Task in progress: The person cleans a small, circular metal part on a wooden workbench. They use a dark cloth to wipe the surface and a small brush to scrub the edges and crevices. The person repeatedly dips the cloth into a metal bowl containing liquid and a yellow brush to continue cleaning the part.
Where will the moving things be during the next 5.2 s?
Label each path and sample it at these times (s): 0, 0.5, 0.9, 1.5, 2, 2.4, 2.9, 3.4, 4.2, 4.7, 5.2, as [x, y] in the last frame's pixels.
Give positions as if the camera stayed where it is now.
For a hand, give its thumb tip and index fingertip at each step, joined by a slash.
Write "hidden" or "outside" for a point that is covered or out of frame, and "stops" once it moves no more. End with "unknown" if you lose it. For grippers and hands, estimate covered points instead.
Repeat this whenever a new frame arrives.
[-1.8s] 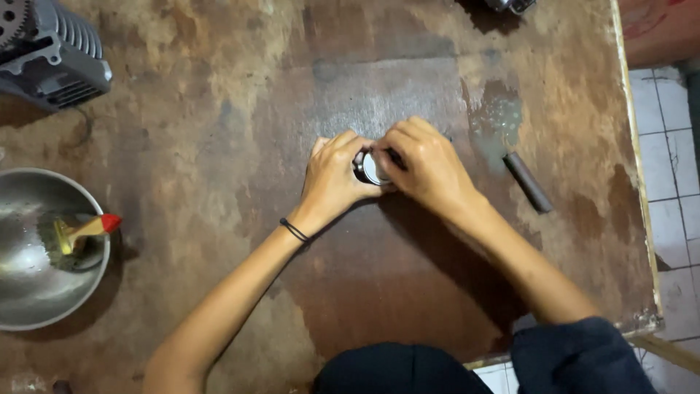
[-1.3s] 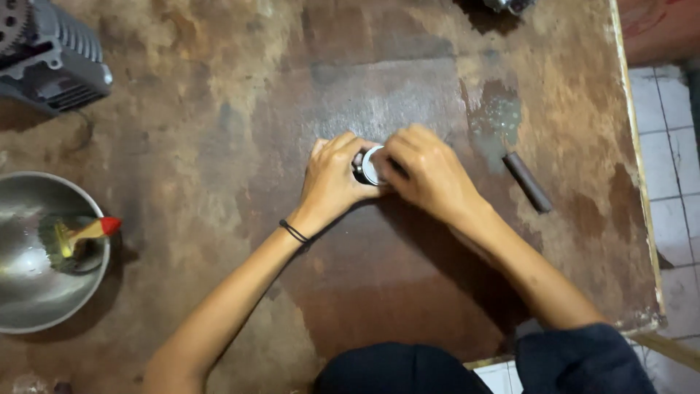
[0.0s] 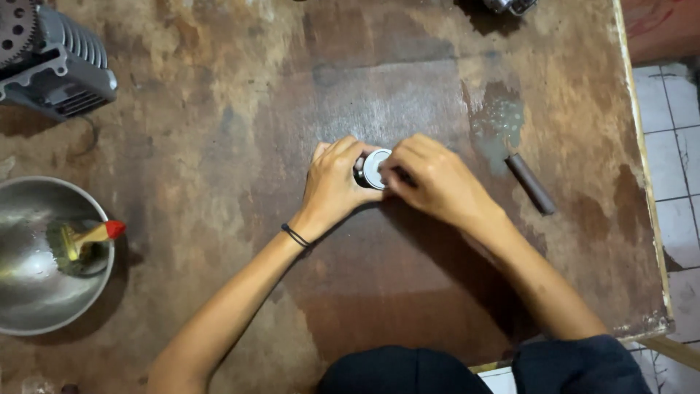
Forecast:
dark cleaning cloth: [402, 176] [398, 165] [411, 176] [415, 168] [421, 178] [420, 176] [402, 183] [393, 171] [399, 205] [415, 194] [412, 196]
right hand: [388, 173]/[393, 164] [386, 164]/[395, 156] [395, 172]/[401, 164] [400, 173]/[405, 165] [402, 171]/[407, 164] [402, 171]/[407, 162] [389, 173]/[396, 164] [383, 168]/[391, 163] [385, 193]/[388, 186] [398, 188]/[402, 182] [393, 191]/[399, 184]

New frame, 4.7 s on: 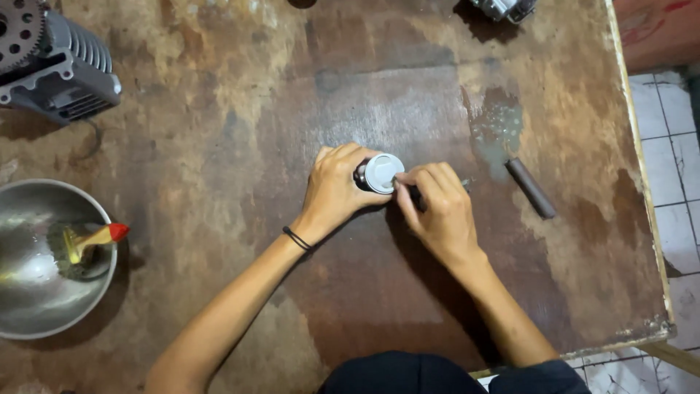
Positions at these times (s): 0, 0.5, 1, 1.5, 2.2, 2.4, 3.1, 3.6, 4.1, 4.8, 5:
round black and silver metal part: [381, 174] [380, 171] [378, 178] [378, 173] [379, 174] [379, 173] [370, 175] [370, 170] [367, 170] [369, 170] [374, 171]
dark cleaning cloth: [416, 196] [413, 198] [415, 201] [421, 186] [417, 192] [417, 184] [396, 179] [392, 191] [381, 191] [382, 190] [385, 204]
left hand: [389, 194]/[379, 161] [389, 192]/[379, 160] [388, 193]/[381, 161] [391, 195]/[378, 164] [389, 193]/[380, 161] [389, 191]/[379, 162] [387, 194]/[377, 159] [379, 187]/[377, 161] [375, 180]/[377, 161] stops
right hand: [399, 190]/[403, 184] [394, 193]/[400, 186] [402, 182]/[407, 176] [404, 182]/[409, 168] [403, 187]/[403, 175] [402, 179]/[403, 168] [384, 172]/[388, 161] [374, 189]/[376, 179] [373, 188]/[376, 178] [373, 189]/[375, 178] [376, 196]/[377, 184]

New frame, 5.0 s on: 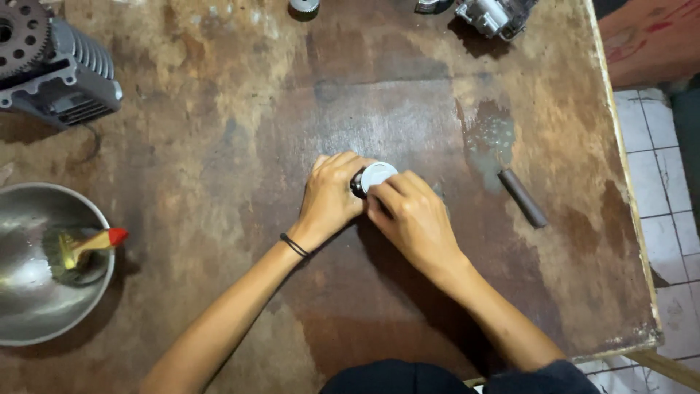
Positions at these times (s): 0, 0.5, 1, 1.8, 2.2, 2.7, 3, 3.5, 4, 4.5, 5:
round black and silver metal part: [373, 177] [376, 178] [364, 184] [368, 178] [374, 183] [375, 183] [375, 184] [372, 186] [365, 189] [370, 180] [362, 186]
dark cleaning cloth: [384, 209] [390, 208] [386, 182] [388, 195] [402, 207] [405, 213] [416, 205] [409, 188] [392, 200] [382, 208] [385, 192]
left hand: [374, 189]/[377, 168] [377, 191]/[377, 169] [377, 195]/[375, 171] [380, 200]/[375, 171] [380, 203]/[376, 172] [382, 204]/[375, 173] [384, 200]/[375, 173] [382, 204]/[375, 173] [379, 207]/[376, 170] [371, 194]/[376, 170] [376, 198]/[375, 172]
right hand: [375, 201]/[376, 189] [377, 201]/[380, 194] [372, 187]/[377, 178] [378, 191]/[380, 177] [383, 207]/[386, 198] [396, 199]/[399, 189] [398, 194]/[401, 186] [389, 182]/[390, 171] [376, 191]/[380, 182] [369, 201]/[372, 196] [373, 188]/[377, 181]

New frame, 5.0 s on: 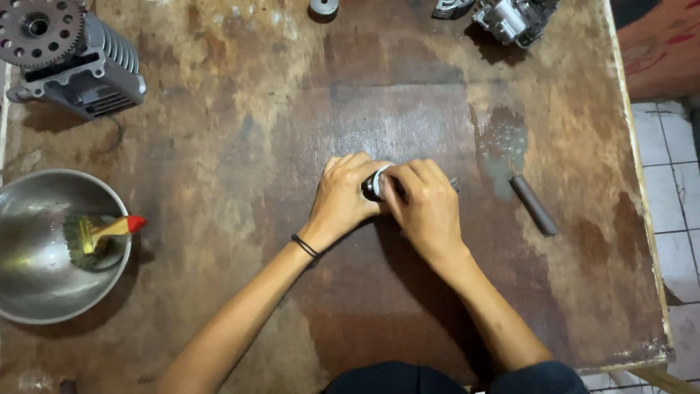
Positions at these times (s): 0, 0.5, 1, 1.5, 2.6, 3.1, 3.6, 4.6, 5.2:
round black and silver metal part: [375, 184] [387, 183] [385, 181] [388, 181] [384, 180] [383, 180] [388, 177] [384, 183] [384, 183]
dark cleaning cloth: [398, 189] [424, 206] [423, 198] [417, 208] [418, 179] [420, 188] [419, 202] [421, 183] [415, 178]
right hand: [386, 185]/[391, 178] [411, 188]/[416, 181] [407, 191]/[412, 183] [402, 189]/[405, 179] [399, 179]/[406, 171] [404, 181]/[407, 172] [403, 193]/[408, 187] [407, 175]/[412, 169] [402, 168]/[407, 162]

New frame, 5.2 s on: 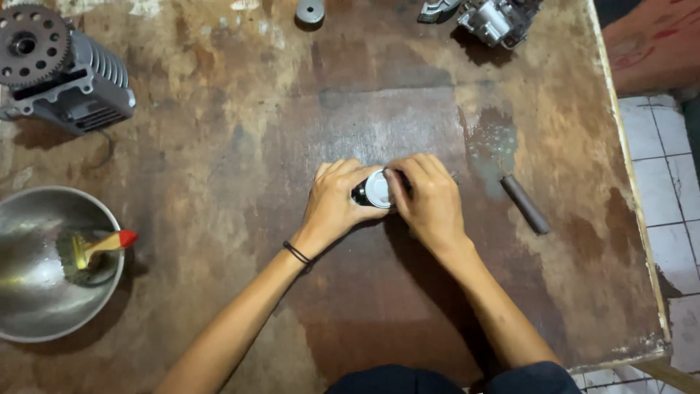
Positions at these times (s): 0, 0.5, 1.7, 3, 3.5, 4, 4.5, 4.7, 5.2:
dark cleaning cloth: [404, 184] [393, 203] [384, 208] [404, 187] [407, 188] [396, 193] [398, 217] [387, 212] [394, 206]
right hand: [390, 174]/[395, 168] [380, 195]/[385, 188] [375, 197]/[379, 189] [388, 178]/[395, 170] [390, 183]/[397, 175] [384, 183]/[390, 177] [381, 213]/[384, 205] [376, 205]/[380, 198] [380, 198]/[385, 188]

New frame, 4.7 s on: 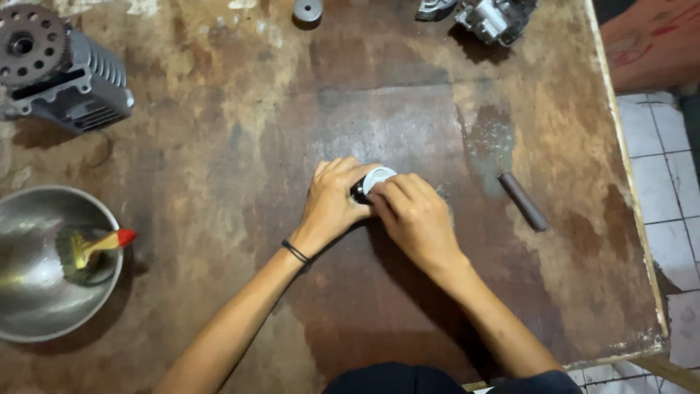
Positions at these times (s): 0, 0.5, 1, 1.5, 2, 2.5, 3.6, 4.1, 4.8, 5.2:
dark cleaning cloth: [388, 207] [395, 202] [414, 204] [415, 194] [404, 207] [400, 198] [393, 183] [394, 204] [418, 193] [416, 209]
right hand: [377, 200]/[381, 193] [381, 193]/[386, 184] [399, 193]/[405, 186] [394, 194]/[399, 185] [391, 193]/[396, 186] [387, 187]/[390, 179] [378, 191]/[380, 183] [380, 199]/[383, 192] [397, 195]/[402, 186] [398, 195]/[402, 187]

